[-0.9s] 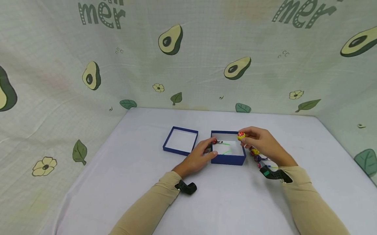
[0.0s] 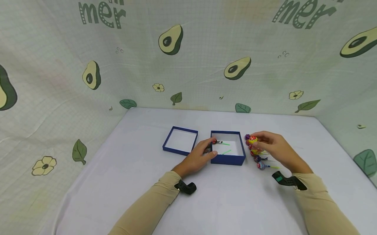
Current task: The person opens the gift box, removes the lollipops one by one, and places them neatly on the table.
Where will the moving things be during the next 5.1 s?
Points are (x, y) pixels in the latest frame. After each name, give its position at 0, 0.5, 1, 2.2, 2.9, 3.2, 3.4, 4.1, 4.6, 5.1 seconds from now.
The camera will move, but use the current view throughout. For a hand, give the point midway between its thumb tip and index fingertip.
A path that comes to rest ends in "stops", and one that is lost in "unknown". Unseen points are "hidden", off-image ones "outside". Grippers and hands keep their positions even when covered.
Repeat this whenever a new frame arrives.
yellow and red wrapped lollipop: (253, 140) (258, 144) (264, 148) (270, 142) stops
right hand: (255, 140) (261, 144) (267, 148) (272, 143) (273, 144) (272, 143) (272, 143) (273, 142) (275, 140) (269, 131)

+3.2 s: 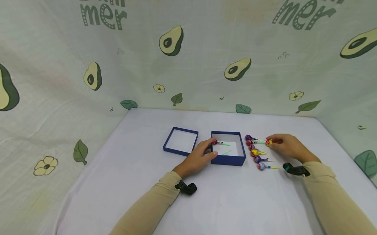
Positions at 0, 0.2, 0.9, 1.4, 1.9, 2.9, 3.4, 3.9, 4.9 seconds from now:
right hand: (272, 144) (272, 144) (273, 143) (275, 141) (269, 132) (236, 133) (226, 139) (222, 148) (220, 156)

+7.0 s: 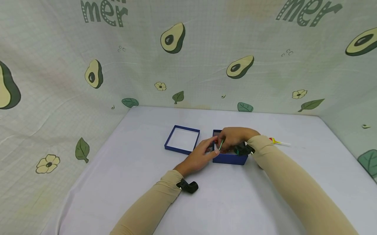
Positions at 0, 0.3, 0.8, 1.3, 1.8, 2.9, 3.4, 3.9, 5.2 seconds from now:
pink-red lollipop with yellow stick: hidden hidden (222, 149) (222, 147) (222, 142) (222, 140) (223, 138) (224, 133) (230, 131)
right hand: (223, 152) (222, 149) (225, 151) (224, 150) (226, 145) (224, 142) (226, 141) (226, 136) (232, 132)

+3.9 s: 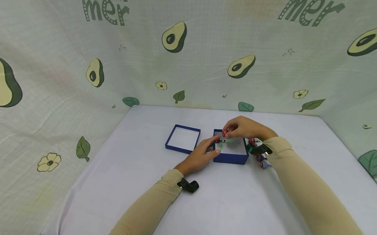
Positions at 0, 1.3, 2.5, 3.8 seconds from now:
pink-red lollipop with yellow stick: (225, 133) (231, 130) (255, 136) (272, 142)
right hand: (227, 136) (233, 131) (258, 138) (275, 144)

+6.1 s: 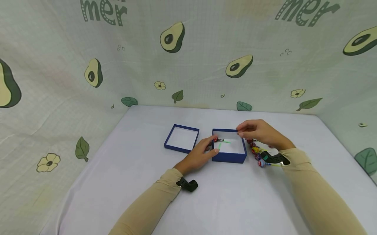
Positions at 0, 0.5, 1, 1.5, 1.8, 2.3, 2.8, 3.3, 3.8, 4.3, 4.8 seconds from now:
pink-red lollipop with green stick: (219, 148) (219, 148) (219, 148) hidden hidden hidden hidden (222, 145) (226, 137) (236, 130) (246, 131)
right hand: (240, 133) (226, 139) (222, 148) (221, 151) (221, 153) (222, 155) (222, 155) (223, 147) (227, 139) (237, 133) (248, 133)

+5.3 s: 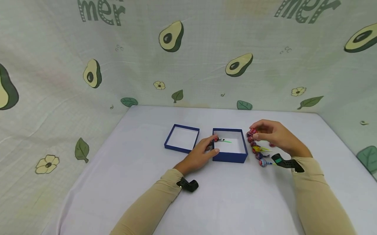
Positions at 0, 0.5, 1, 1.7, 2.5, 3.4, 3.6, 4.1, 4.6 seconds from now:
pink-red lollipop with green stick: (253, 131) (265, 138) (274, 142) (279, 146) (277, 148) stops
right hand: (255, 133) (268, 139) (277, 143) (282, 147) (280, 151) (282, 149) (283, 147) (276, 138) (248, 129)

